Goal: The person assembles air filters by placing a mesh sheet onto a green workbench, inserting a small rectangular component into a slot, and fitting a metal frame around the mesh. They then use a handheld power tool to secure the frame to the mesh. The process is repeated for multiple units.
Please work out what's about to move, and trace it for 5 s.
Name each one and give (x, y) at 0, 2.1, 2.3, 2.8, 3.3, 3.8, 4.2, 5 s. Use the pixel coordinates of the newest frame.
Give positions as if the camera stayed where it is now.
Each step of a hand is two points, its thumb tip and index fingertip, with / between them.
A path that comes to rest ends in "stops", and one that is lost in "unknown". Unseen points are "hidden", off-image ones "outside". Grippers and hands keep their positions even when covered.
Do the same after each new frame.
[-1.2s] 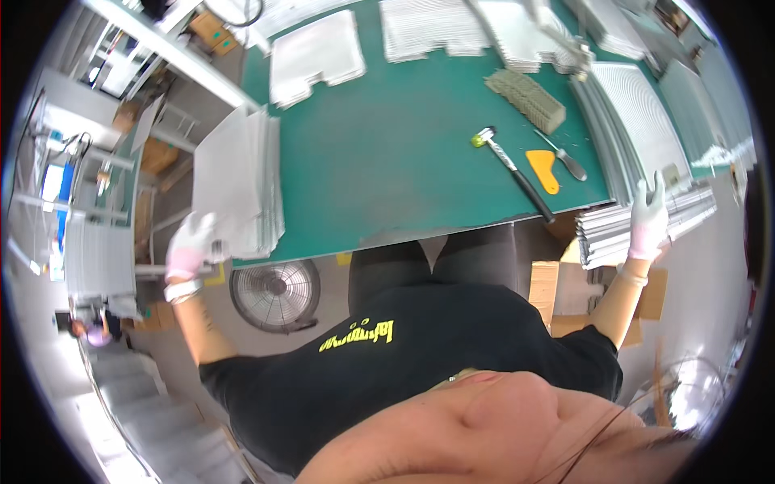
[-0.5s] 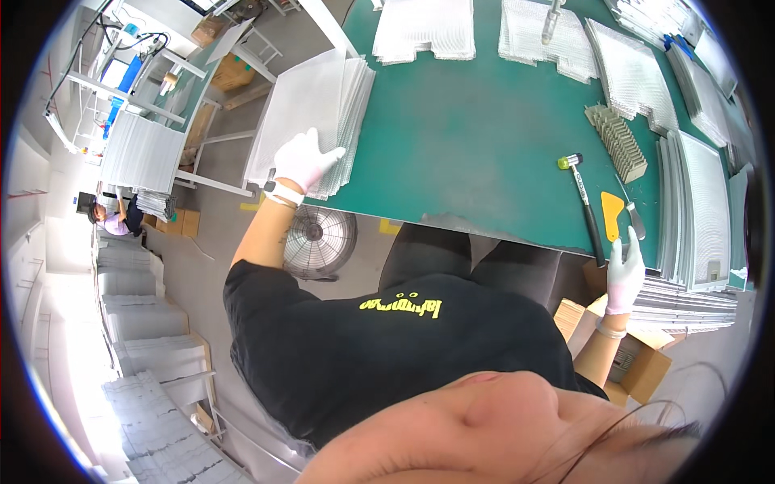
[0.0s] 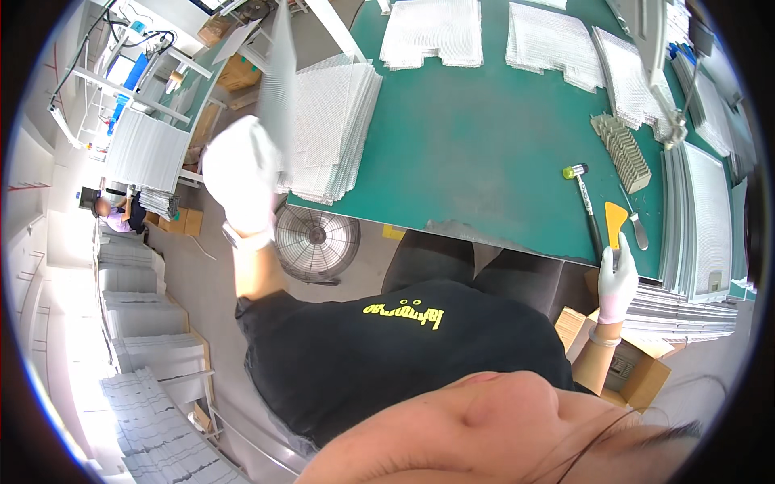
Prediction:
notched silver mesh sheet: (279, 97) (482, 152) stops
notched silver mesh sheet: (431, 29) (431, 29) (428, 26) (416, 23) (422, 12) (480, 126) (448, 139) (475, 159)
notched silver mesh sheet: hidden hidden hidden hidden hidden (481, 132) (453, 141) (497, 163)
left hand: (258, 127)/(256, 117) (374, 18)/(367, 18) (366, 15)/(369, 14) (391, 26)/(378, 23) (372, 7)/outside (419, 167)/(402, 140) (411, 183)/(418, 176) (435, 194)/(439, 173)
right hand: (609, 251)/(622, 232) (501, 183)/(491, 156) (503, 181)/(494, 154) (501, 180)/(492, 153) (499, 179)/(490, 153) (536, 152)/(556, 130) (540, 164)/(546, 131) (491, 185)/(480, 163)

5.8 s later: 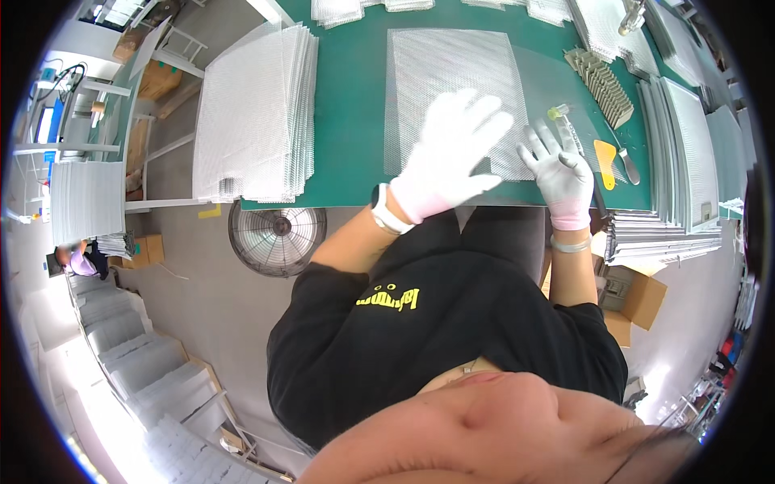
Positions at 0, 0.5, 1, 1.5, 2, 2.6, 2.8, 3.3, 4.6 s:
notched silver mesh sheet: (533, 121) (557, 107) (269, 92) (258, 118) (257, 123) (252, 112) stops
left hand: (498, 183)/(502, 118) (482, 166)/(494, 155) (338, 168)/(322, 151) (277, 200)/(282, 179) (306, 231)/(312, 206) (422, 152)/(398, 117) (420, 151)/(397, 115) (419, 150)/(402, 118) (417, 145)/(412, 116)
right hand: (564, 156)/(557, 114) (582, 158)/(586, 77) (304, 180)/(270, 106) (262, 192)/(239, 175) (261, 194)/(243, 176) (516, 162)/(534, 130) (527, 152)/(550, 118) (525, 158)/(540, 128) (529, 57)/(535, 49)

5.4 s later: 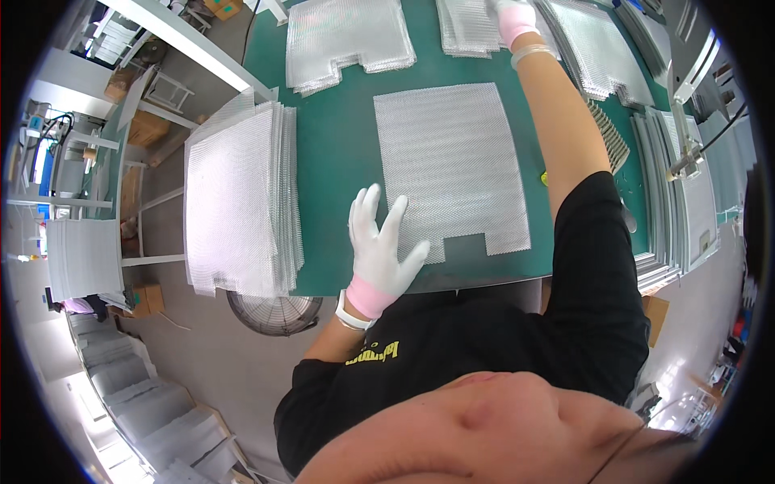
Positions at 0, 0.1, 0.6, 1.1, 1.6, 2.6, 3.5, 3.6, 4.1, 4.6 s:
notched silver mesh sheet: (236, 200) (236, 200) (236, 200) (236, 200) (236, 200) (236, 200) (236, 200) (236, 200) (236, 200) (238, 228)
notched silver mesh sheet: (478, 22) (465, 19) (490, 14) (481, 9) (435, 4) (450, 170) (445, 176) (445, 177) (435, 184) (435, 184)
left hand: (415, 244)/(398, 199) (414, 241)/(396, 198) (431, 61)/(467, 65) outside outside (408, 216)/(362, 180) (408, 208)/(369, 176) (407, 207)/(369, 176) (423, 215)/(426, 198) (406, 317)/(400, 312)
right hand: outside outside (519, 21)/(523, 3) (522, 195)/(502, 162) (548, 229)/(530, 209) (517, 223)/(539, 172) (505, 217)/(512, 184) (504, 215)/(510, 184) (425, 214)/(410, 182) (266, 252)/(261, 203)

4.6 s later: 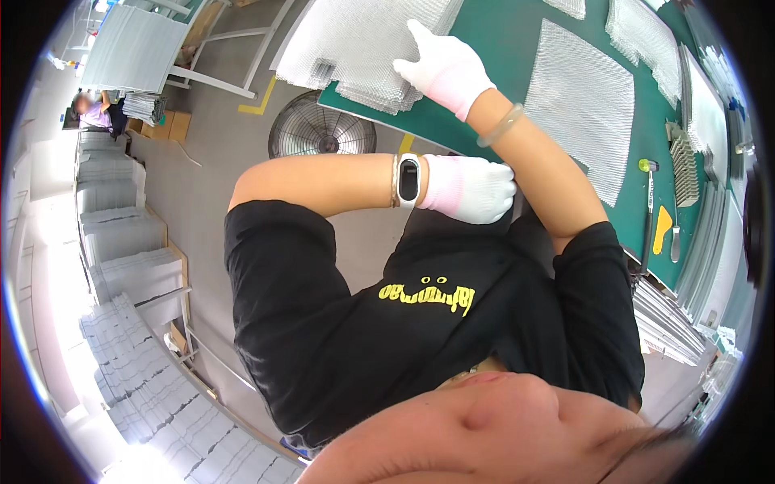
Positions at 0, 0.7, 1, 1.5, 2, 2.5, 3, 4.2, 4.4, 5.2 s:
notched silver mesh sheet: (369, 36) (390, 31) (387, 31) (507, 70) (586, 111) (575, 112) (570, 109) (597, 109) (597, 109) hidden
notched silver mesh sheet: hidden hidden hidden hidden hidden hidden hidden (637, 90) (602, 105) (577, 111)
left hand: (489, 203)/(484, 196) (485, 204)/(482, 198) (493, 203)/(488, 197) (508, 166)/(510, 164) (548, 123)/(518, 61) (536, 125)/(515, 72) (529, 119)/(512, 67) (608, 137)/(610, 110) (570, 106)/(570, 86) (538, 136)/(527, 93)
right hand: (396, 64)/(415, 25) (447, 38)/(456, 14) (436, 35)/(429, 6) (630, 82)/(627, 44) (620, 164)/(637, 137) (603, 157)/(625, 136) (603, 160)/(618, 145) (617, 157)/(663, 139) (630, 180)/(668, 160) (604, 168)/(629, 148)

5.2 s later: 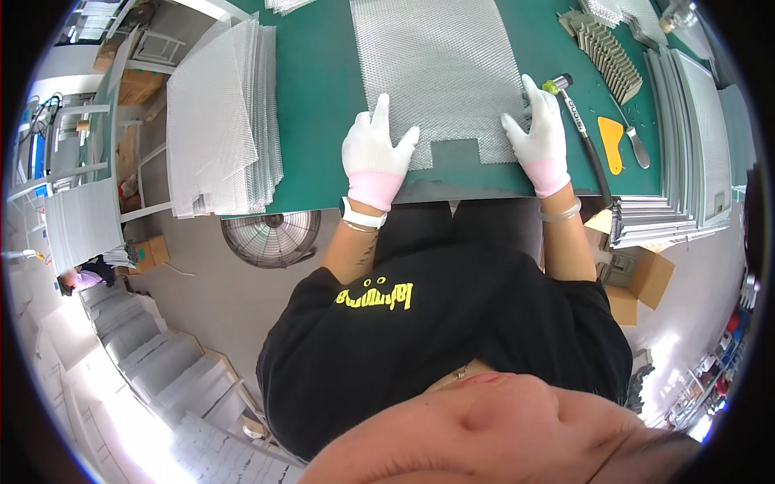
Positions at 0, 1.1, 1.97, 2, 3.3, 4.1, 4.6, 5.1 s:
notched silver mesh sheet: (442, 79) (442, 95) (442, 111) (441, 112) (443, 119) (442, 120) (460, 141) (458, 152)
small gray rectangular latch: hidden (630, 96) (460, 212) (460, 212) (456, 213) (458, 207) (494, 226) (499, 223)
left hand: (415, 132)/(381, 97) (413, 155)/(400, 114) (424, 188)/(436, 192) (423, 189)/(436, 192) (447, 206)/(451, 215) (447, 216)/(455, 215) (494, 188)/(512, 144) (502, 207)/(513, 162)
right hand: (507, 118)/(524, 79) (633, 97)/(632, 78) (469, 218)/(454, 202) (470, 216)/(455, 201) (491, 195)/(485, 201) (490, 200)/(476, 198) (511, 216)/(493, 208) (518, 216)/(502, 208)

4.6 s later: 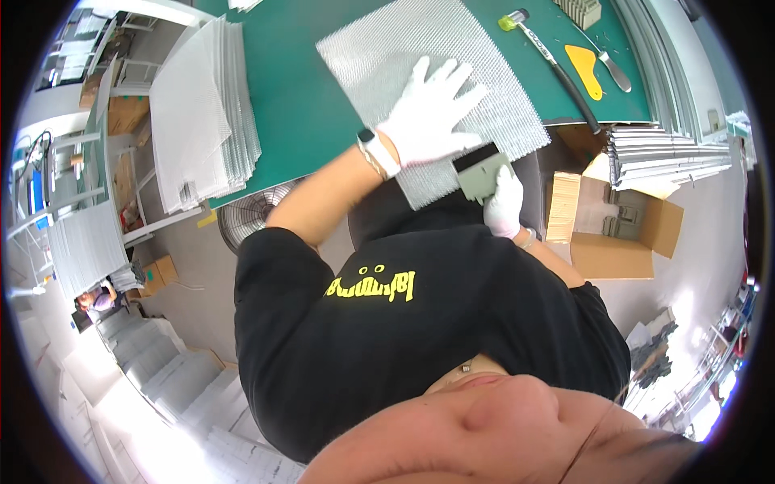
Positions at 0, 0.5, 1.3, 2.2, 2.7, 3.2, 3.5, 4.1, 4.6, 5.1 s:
notched silver mesh sheet: (432, 94) (432, 106) (434, 103) (420, 69) (424, 54) (424, 54) (424, 54) (424, 54) (400, 70) (394, 60)
small gray rectangular latch: (483, 177) (487, 174) (483, 177) (470, 124) (453, 112) (453, 112) (453, 112) (453, 112) (401, 144) (395, 133)
bendable metal frame strip: hidden hidden hidden (655, 165) (662, 183) (580, 180) (479, 177) (545, 195) (522, 194) (509, 186)
left hand: (473, 134)/(483, 87) (485, 151)/(487, 104) (484, 157)/(484, 108) (461, 147)/(470, 101) (491, 220)/(508, 209) (538, 174)/(549, 163) (268, 157)/(328, 135) (378, 175)/(410, 179) (462, 162)/(465, 156) (457, 126)/(472, 120)
right hand: (499, 164)/(480, 160) (507, 163)/(489, 159) (501, 157)/(486, 156) (628, 176)/(628, 181) (633, 185)/(630, 189) (474, 196)/(442, 193) (622, 163)/(612, 168) (570, 17)/(547, 16) (511, 87)/(495, 87) (505, 158)/(512, 123)

